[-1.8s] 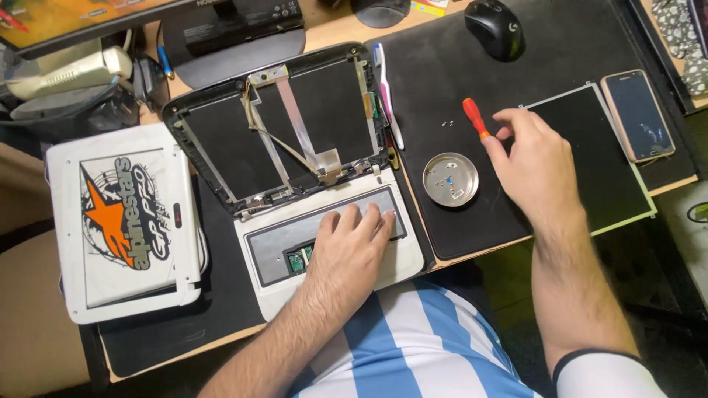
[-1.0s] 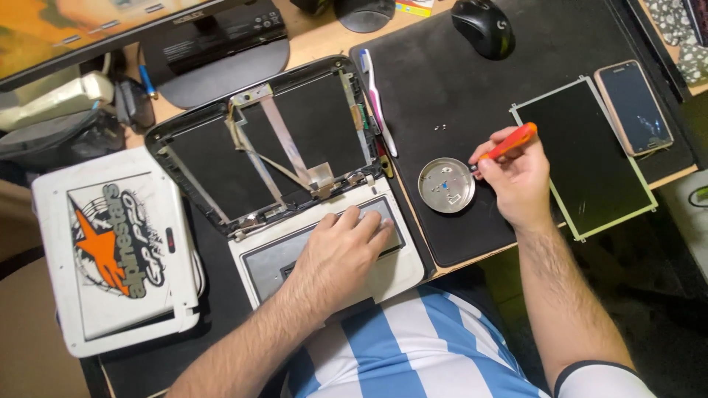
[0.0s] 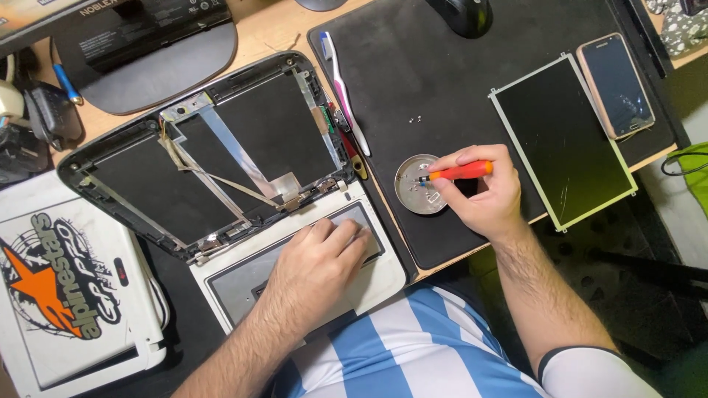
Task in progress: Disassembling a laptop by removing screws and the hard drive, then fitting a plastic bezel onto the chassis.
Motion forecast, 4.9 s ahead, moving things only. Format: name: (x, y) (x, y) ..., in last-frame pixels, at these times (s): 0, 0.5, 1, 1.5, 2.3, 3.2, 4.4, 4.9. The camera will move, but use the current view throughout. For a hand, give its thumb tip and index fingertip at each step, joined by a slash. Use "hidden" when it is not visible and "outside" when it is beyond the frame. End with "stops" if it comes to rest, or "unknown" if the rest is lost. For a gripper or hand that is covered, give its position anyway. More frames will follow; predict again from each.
red-orange screwdriver: (455, 172) (453, 173) (461, 189) (410, 232) (404, 237) (407, 230) (359, 220) (362, 226)
right hand: (430, 174)/(457, 163) (432, 173)/(454, 161) (431, 191)/(461, 176) (387, 230)/(411, 224) (378, 234)/(397, 230) (386, 230)/(408, 217) (363, 228)/(349, 208) (361, 225)/(352, 216)

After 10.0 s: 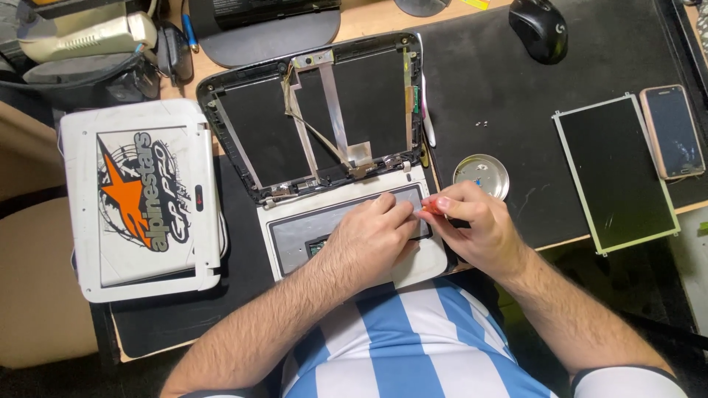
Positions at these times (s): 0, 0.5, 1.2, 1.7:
red-orange screwdriver: (431, 207) (433, 205) (480, 220) (479, 225)
right hand: (423, 206)/(434, 199) (423, 205)/(435, 196) (459, 225)/(512, 203) (459, 230)/(503, 214)

